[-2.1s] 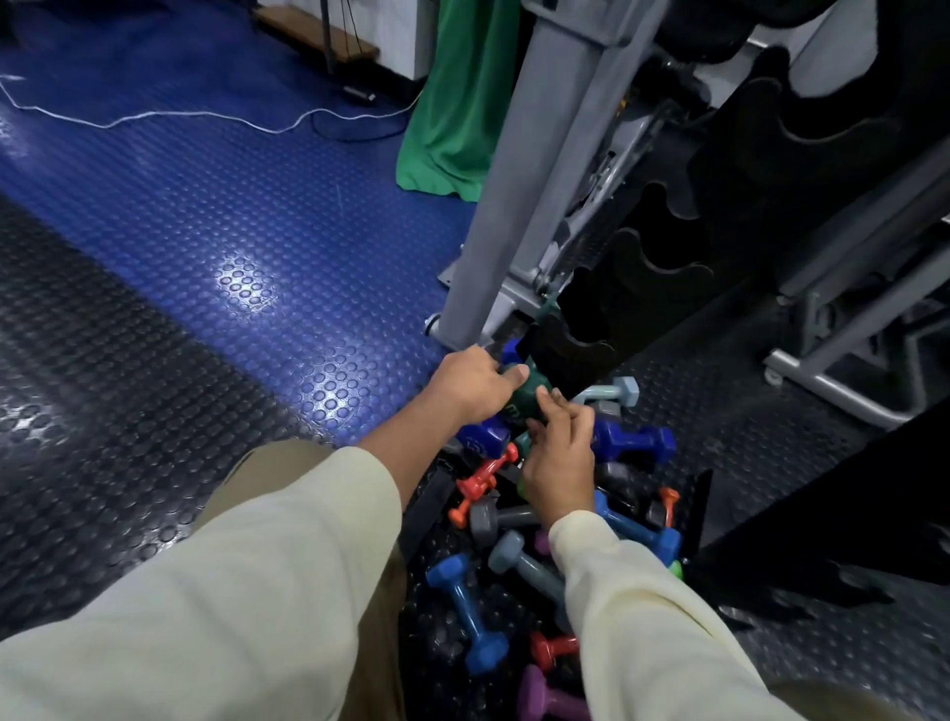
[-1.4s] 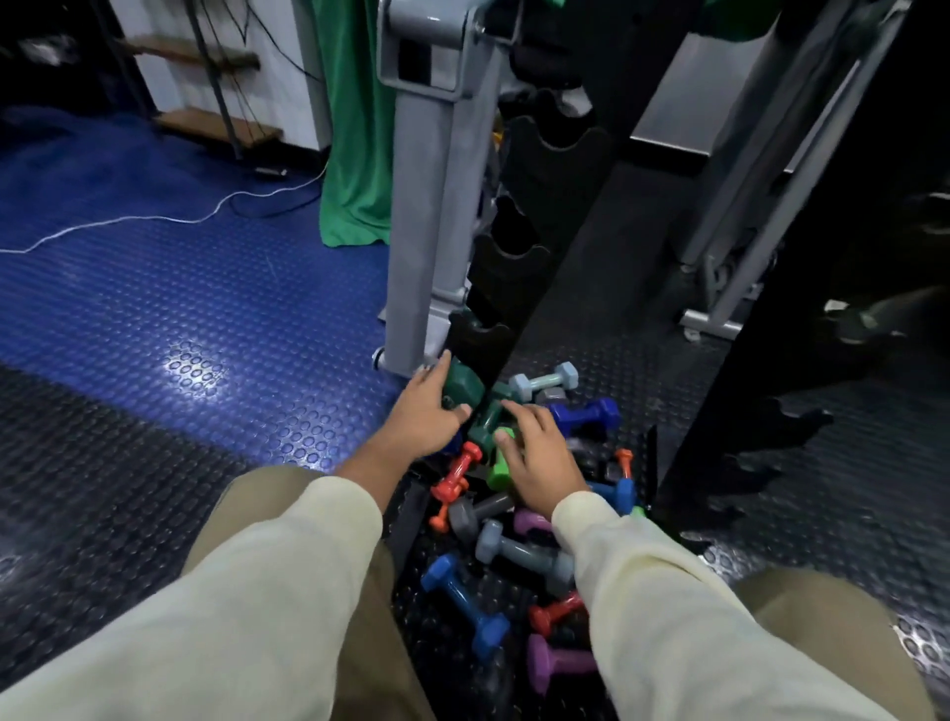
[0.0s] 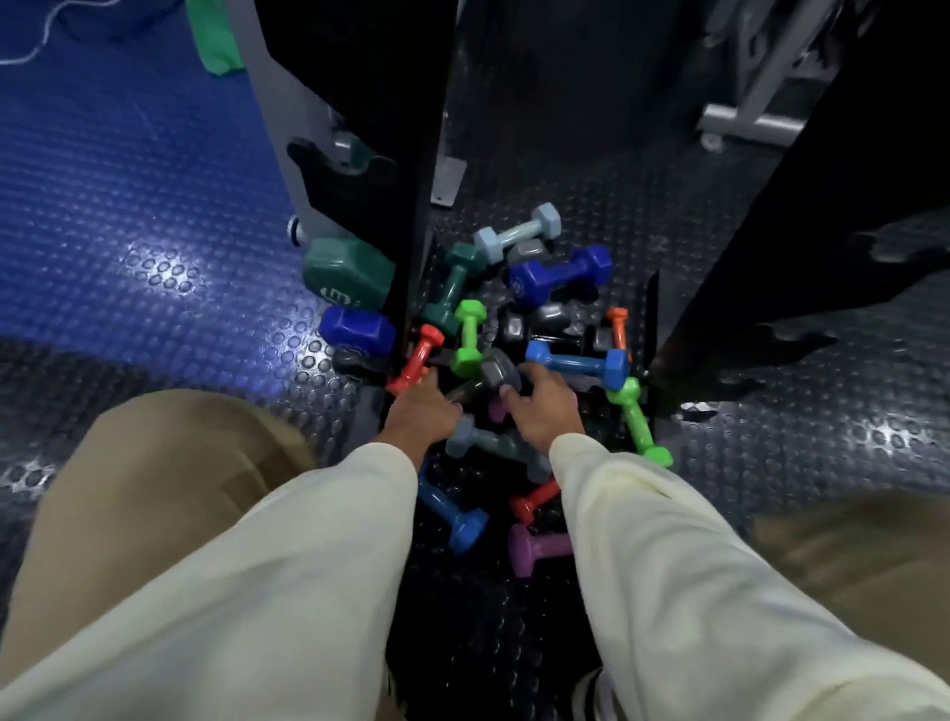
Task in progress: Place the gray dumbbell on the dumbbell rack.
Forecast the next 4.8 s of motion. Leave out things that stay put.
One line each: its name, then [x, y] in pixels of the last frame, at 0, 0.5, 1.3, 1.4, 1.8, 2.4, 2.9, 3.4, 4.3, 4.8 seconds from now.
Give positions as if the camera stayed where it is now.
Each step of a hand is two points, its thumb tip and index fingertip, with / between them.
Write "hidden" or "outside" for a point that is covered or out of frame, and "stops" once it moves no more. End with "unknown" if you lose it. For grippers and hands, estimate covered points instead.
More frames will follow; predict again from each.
gray dumbbell: [472, 388] [463, 397] [476, 391] [483, 390] [449, 375] [288, 172] [343, 109] [328, 75] [318, 86] [308, 45]
left hand: [461, 406]/[438, 371] [431, 417]/[427, 422] [442, 401]/[416, 389] [446, 403]/[420, 391] [397, 386]/[367, 386] [130, 107]/[86, 77] outside outside outside outside
right hand: [503, 391]/[517, 376] [482, 395]/[495, 343] [488, 391]/[512, 376] [502, 386]/[522, 375] [499, 396]/[499, 338] [317, 267]/[376, 138] [266, 180]/[373, 160] [221, 108]/[345, 114] [238, 172]/[342, 124] [216, 153]/[193, 101]

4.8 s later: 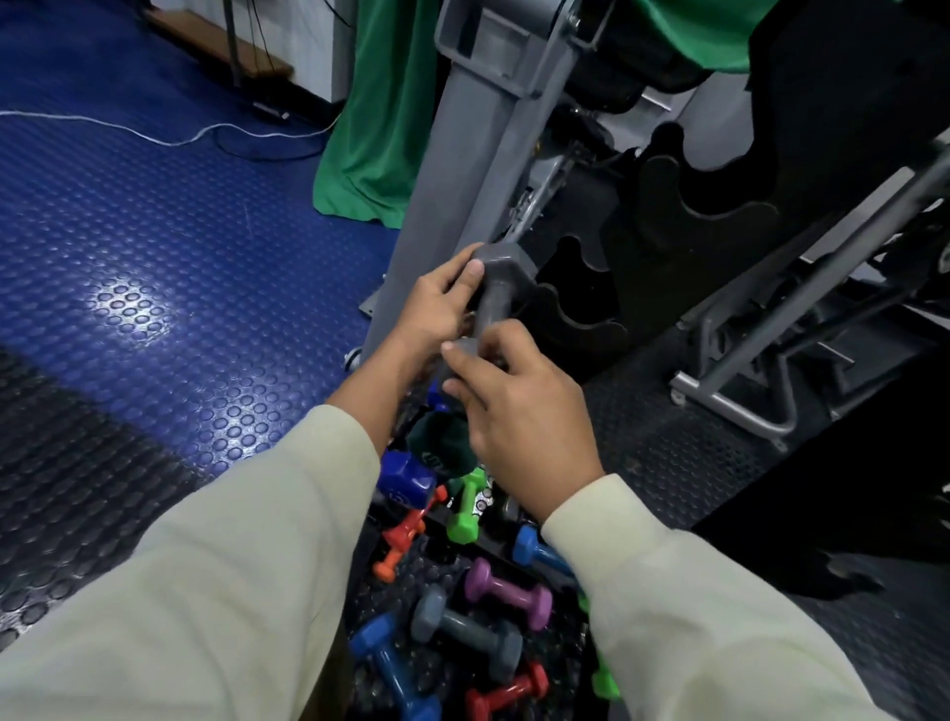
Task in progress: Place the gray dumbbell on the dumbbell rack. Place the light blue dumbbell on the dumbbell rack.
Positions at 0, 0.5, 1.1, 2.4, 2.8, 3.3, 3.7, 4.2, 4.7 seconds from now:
gray dumbbell: [494, 305] [502, 314] [489, 374] [503, 378] [504, 387] stops
left hand: [480, 268]/[484, 254] [509, 260]/[512, 252] [515, 277]/[532, 280] [542, 392]/[475, 353] [536, 418]/[467, 346] [572, 560]/[514, 490] [571, 600]/[530, 548] [542, 606]/[515, 570] [553, 574]/[533, 551]
right hand: [455, 377]/[453, 343] [483, 369]/[475, 334] [479, 389]/[477, 360] [568, 315]/[552, 315] [592, 347]/[564, 348] [587, 529]/[575, 524] [604, 605]/[592, 596] [591, 600]/[583, 597] [579, 588]/[575, 587]

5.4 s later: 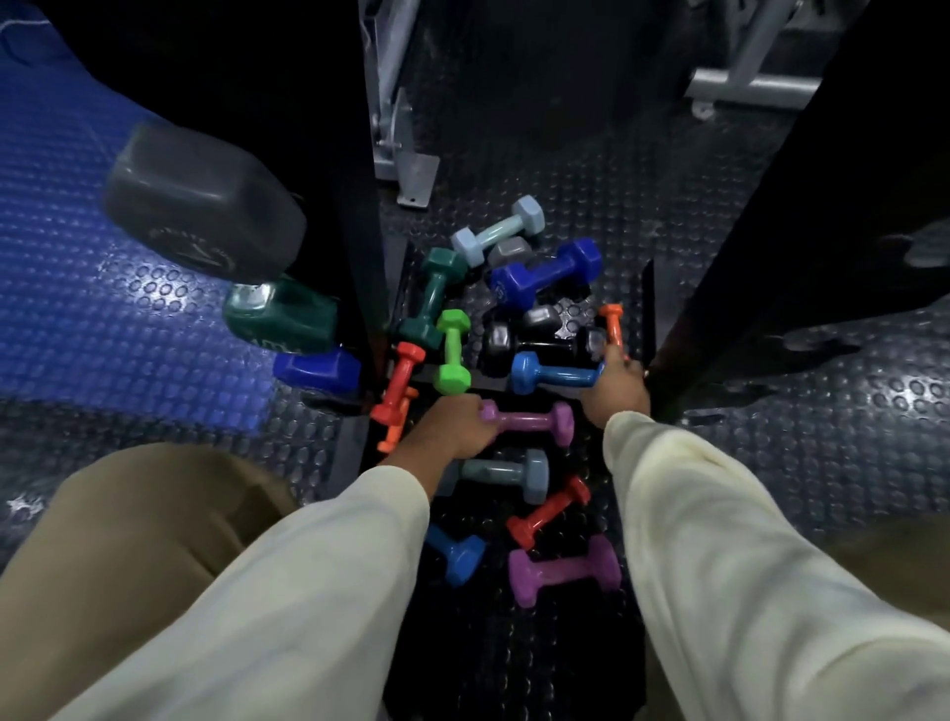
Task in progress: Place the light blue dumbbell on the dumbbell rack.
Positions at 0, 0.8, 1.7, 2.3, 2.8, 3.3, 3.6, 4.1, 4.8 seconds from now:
blue dumbbell: [564, 376] [536, 404] stops
left hand: [497, 423]/[486, 422] [458, 459]/[445, 433] [473, 467]/[463, 452] [467, 466]/[448, 456] [474, 472]/[455, 441] [463, 461]/[455, 438] [473, 448]/[463, 435] [474, 391]/[459, 359] [450, 351]/[440, 315]
right hand: [585, 393]/[600, 361] [531, 462]/[540, 444] [592, 489]/[588, 474] [555, 487]/[558, 476] [525, 481]/[529, 451] [528, 477]/[536, 449] [527, 473]/[533, 447] [513, 436]/[522, 402] [586, 401]/[593, 390]

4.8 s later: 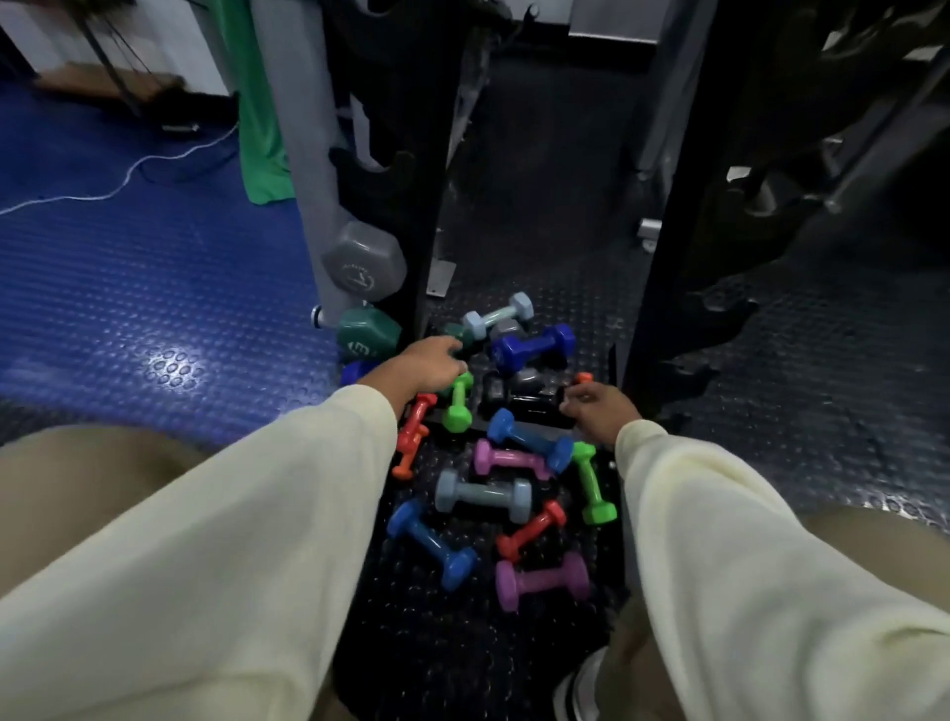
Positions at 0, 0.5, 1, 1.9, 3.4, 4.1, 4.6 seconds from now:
light gray-blue dumbbell: [482, 495] [482, 495] [483, 489] [384, 376] [363, 154] [349, 154] [371, 157]
left hand: [466, 367]/[459, 348] [460, 474]/[456, 457] [456, 488]/[458, 469] [335, 372]/[324, 384] [384, 97]/[392, 78] [288, 88]/[306, 87] [408, 172]/[336, 130]
right hand: [556, 412]/[561, 404] [515, 482]/[517, 467] [511, 505]/[510, 477] [435, 389]/[435, 336] [354, 171]/[385, 149] [410, 139]/[399, 117] [449, 93]/[430, 88]

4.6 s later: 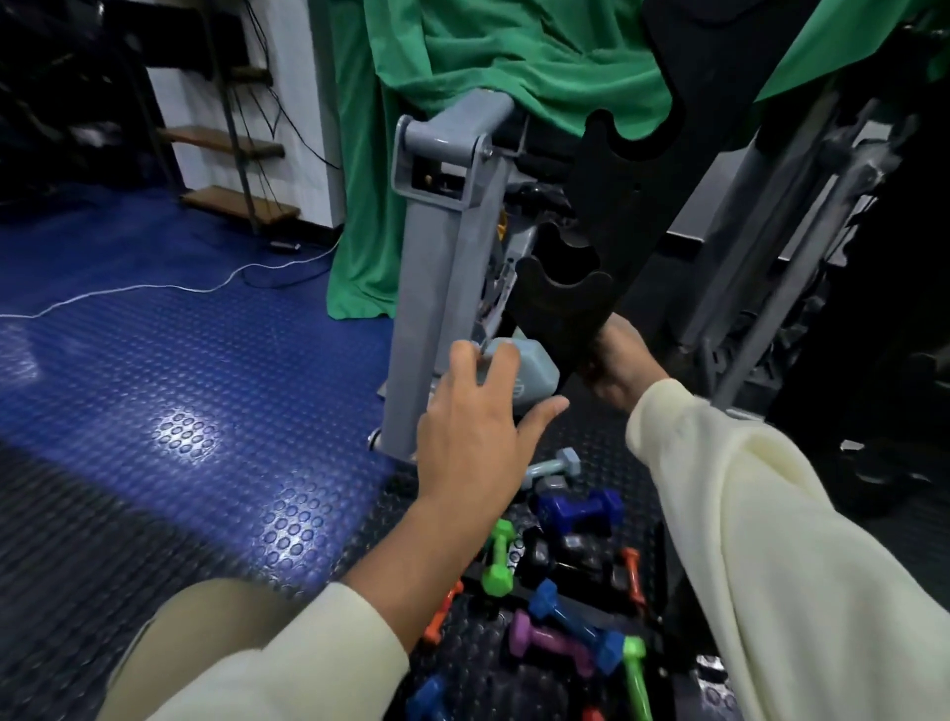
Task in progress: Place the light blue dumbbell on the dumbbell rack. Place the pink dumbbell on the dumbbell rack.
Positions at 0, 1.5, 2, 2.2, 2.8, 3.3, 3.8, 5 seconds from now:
blue dumbbell: [576, 626] [576, 626] [590, 625] [590, 621] [579, 620] [577, 607] [563, 589] [557, 228]
left hand: [560, 398]/[503, 354] [606, 585]/[596, 560] [565, 620]/[558, 586] [565, 623]/[555, 566] [550, 620]/[563, 594] [541, 619]/[545, 574] [528, 612]/[523, 573] [544, 161]/[524, 144]
right hand: [578, 317]/[568, 317] [642, 525]/[633, 523] [629, 636]/[633, 637] [607, 652]/[630, 644] [589, 650]/[612, 635] [597, 614]/[609, 607] [592, 613]/[601, 586] [565, 296]/[615, 259]

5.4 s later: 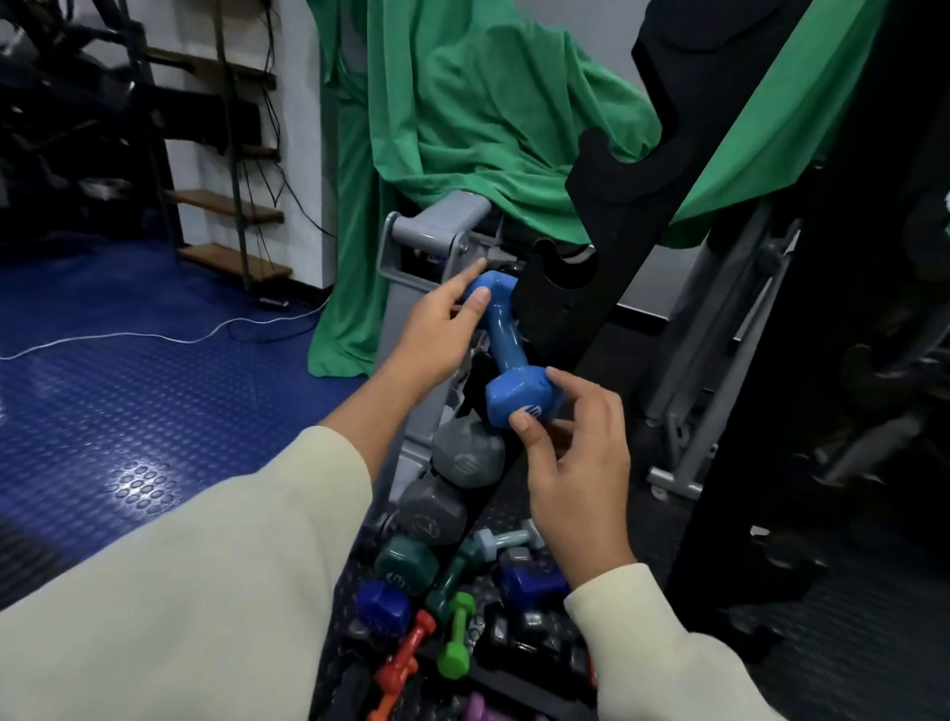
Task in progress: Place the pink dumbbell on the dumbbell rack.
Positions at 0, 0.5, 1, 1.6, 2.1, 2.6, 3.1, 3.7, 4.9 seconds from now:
blue dumbbell: [508, 349] [497, 327] [505, 351] [506, 354] [512, 363] [510, 361] [501, 358] [501, 358] hidden
left hand: [487, 298]/[485, 269] [497, 284]/[492, 269] [507, 298]/[523, 299] [464, 348]/[447, 329] [554, 377]/[507, 321] [551, 379]/[501, 313] [615, 600]/[619, 557] [514, 709]/[510, 675] outside
right hand: [524, 415]/[547, 373] [499, 382]/[523, 333] [514, 379]/[541, 360] [622, 305]/[605, 307] [558, 313]/[527, 315] [567, 327]/[535, 326] [589, 541]/[578, 528] [561, 677]/[557, 668] outside

